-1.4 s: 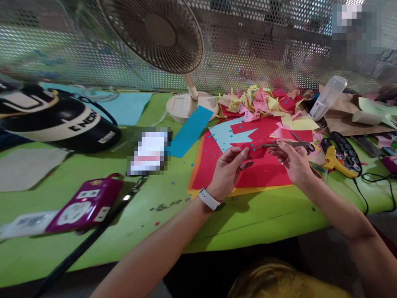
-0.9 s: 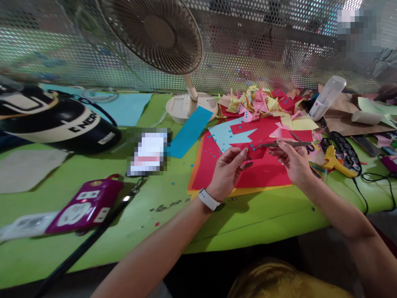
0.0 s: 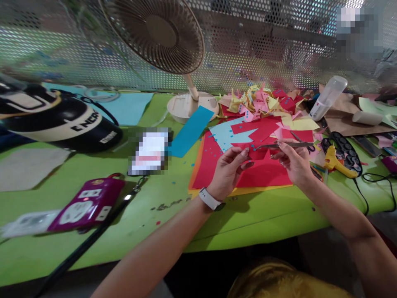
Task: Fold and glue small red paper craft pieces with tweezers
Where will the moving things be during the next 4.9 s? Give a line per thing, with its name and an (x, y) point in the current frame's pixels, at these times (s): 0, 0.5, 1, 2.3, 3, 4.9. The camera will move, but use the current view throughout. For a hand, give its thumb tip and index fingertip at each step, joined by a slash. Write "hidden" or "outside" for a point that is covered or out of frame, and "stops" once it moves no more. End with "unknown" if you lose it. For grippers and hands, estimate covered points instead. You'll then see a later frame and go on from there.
small red paper craft piece: (256, 152) (256, 153) (256, 152) (259, 153) (254, 152) (237, 135)
left hand: (248, 152)/(242, 152) (248, 152)/(242, 153) (248, 153)/(242, 153) (251, 156)/(245, 154) (255, 158)/(249, 152) (228, 135)/(223, 136)
right hand: (279, 143)/(279, 143) (278, 143)/(277, 144) (278, 144)/(278, 144) (269, 151)/(265, 143) (265, 156)/(258, 151) (285, 155)/(274, 157)

